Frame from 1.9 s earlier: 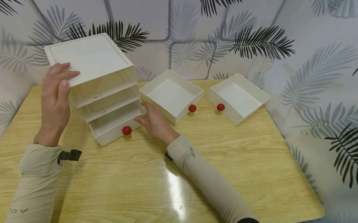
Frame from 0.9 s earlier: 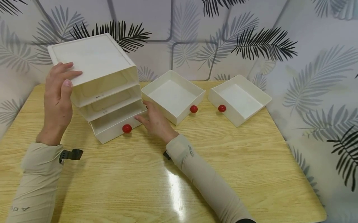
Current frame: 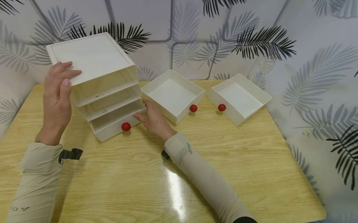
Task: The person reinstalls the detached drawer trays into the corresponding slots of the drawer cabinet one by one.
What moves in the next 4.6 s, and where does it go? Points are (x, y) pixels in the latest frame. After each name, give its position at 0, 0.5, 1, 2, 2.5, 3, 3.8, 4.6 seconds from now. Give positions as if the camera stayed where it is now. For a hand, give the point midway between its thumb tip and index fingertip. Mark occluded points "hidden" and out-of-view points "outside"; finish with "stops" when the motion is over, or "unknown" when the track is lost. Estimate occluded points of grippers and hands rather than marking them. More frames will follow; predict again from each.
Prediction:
left hand: (83, 80) (83, 78) (82, 82) (84, 87) stops

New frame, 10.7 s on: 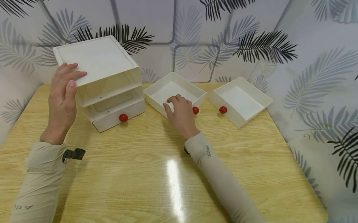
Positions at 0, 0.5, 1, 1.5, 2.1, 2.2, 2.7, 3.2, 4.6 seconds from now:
white drawer tray with red knob: (175, 97) (175, 97) (175, 98) (177, 98) (182, 97) (183, 98) stops
right hand: (168, 105) (187, 98) (193, 102) (193, 105) (189, 108) (190, 108) (190, 110) (190, 112) (191, 117)

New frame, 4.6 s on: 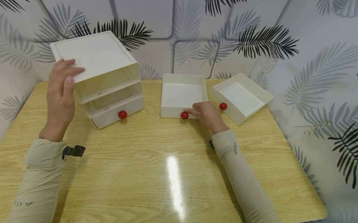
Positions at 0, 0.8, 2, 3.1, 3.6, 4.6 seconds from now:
white drawer tray with red knob: (184, 95) (183, 95) (178, 98) (174, 101) (173, 102) (174, 105)
right hand: (191, 114) (191, 114) (188, 118) (188, 124) (187, 125) (189, 129)

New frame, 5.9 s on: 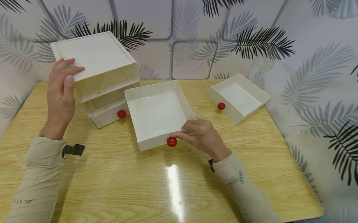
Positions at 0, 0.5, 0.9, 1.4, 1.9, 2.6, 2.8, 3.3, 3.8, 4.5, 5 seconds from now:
white drawer tray with red knob: (161, 115) (157, 114) (154, 115) (152, 116) (147, 118) (143, 119) (142, 120) (140, 120) (138, 121) (133, 122) (130, 122)
right hand: (180, 136) (177, 136) (175, 137) (172, 137) (169, 139) (166, 141) (165, 141) (164, 142) (162, 143) (159, 144) (157, 144)

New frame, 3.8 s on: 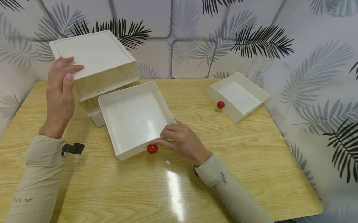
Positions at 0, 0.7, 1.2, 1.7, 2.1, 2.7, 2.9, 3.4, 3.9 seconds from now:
white drawer tray with red knob: (137, 120) (132, 121) (129, 121) (127, 122) (125, 124) (123, 122) (122, 122) (120, 121) (120, 120)
right hand: (162, 141) (159, 143) (156, 142) (155, 143) (153, 144) (152, 142) (151, 142) (150, 140) (149, 136)

